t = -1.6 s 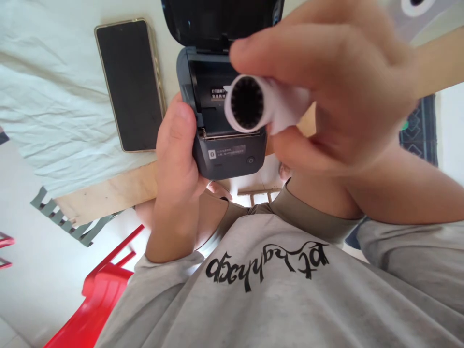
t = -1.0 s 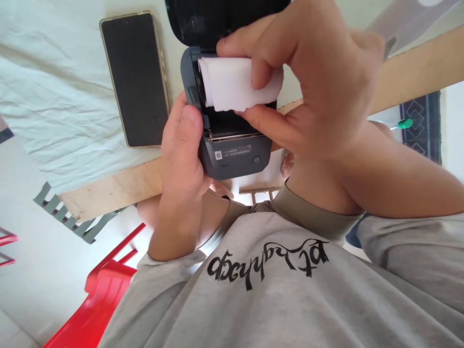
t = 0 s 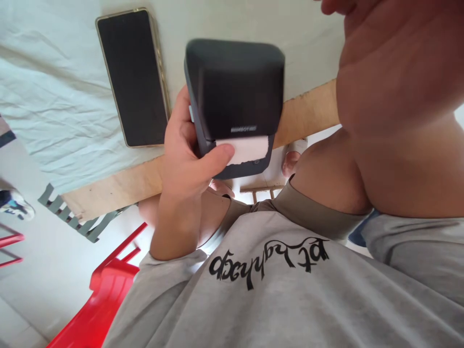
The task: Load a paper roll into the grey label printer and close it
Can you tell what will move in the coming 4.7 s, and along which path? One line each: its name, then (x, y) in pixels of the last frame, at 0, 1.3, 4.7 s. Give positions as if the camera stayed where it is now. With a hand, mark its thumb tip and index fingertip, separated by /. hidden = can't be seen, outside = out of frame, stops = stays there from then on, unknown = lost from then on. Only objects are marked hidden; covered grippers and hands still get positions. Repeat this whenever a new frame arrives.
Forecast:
grey label printer: (233, 108) (243, 111) (236, 118)
left hand: (232, 155)/(214, 90) (218, 123)/(225, 86) (109, 129)/(211, 75)

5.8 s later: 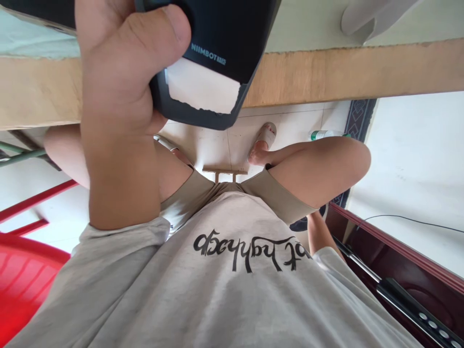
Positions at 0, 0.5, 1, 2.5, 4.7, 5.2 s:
grey label printer: (210, 48) (211, 36) outside outside hidden (210, 8)
thin white paper roll with wide black core: (203, 88) (205, 89) (204, 67) (204, 29) hidden hidden
thick white paper roll with narrow core: (365, 15) (365, 15) (365, 15) (365, 15) (365, 15) outside

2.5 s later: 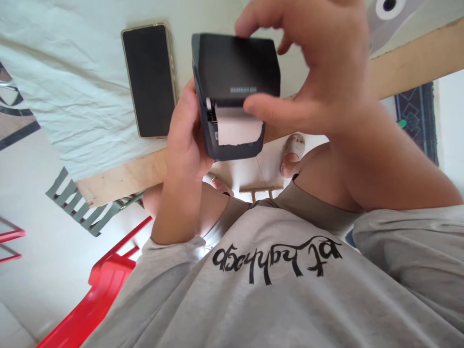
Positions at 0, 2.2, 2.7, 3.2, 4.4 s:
grey label printer: (233, 97) hidden (237, 107) (233, 109) (242, 102)
thick white paper roll with narrow core: (383, 16) (383, 16) (320, 47) (242, 85) (243, 109)

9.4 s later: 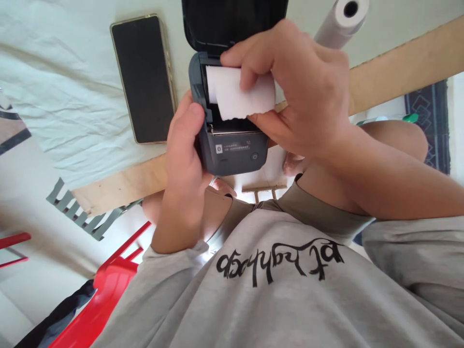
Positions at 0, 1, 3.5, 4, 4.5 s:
grey label printer: (231, 111) (238, 111) (237, 118) (243, 106) (243, 106)
thin white paper roll with wide black core: (241, 92) (244, 144) (244, 155) (246, 143) (247, 142)
left hand: (195, 97)/(217, 96) (234, 154)/(197, 60) (130, 83)/(105, 45) unknown
right hand: (257, 100)/(241, 82) outside/(279, 7) (239, 129)/(238, 72) (245, 107)/(249, 52) (246, 107)/(248, 52)

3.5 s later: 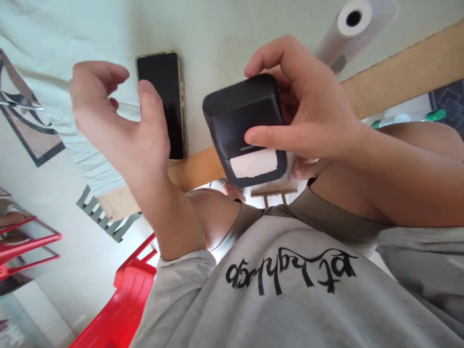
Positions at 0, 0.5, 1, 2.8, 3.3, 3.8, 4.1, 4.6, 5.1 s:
grey label printer: (246, 129) (252, 117) stops
thin white paper roll with wide black core: (254, 163) (256, 151) stops
right hand: (249, 139)/(246, 85) (254, 118)/(256, 65) stops

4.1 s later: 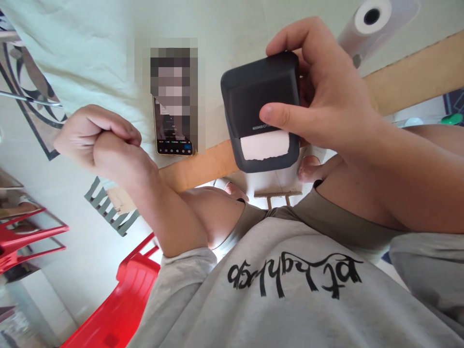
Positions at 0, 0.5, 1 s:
left hand: (128, 129)/(128, 134) (134, 116)/(131, 110) (144, 114)/(126, 106)

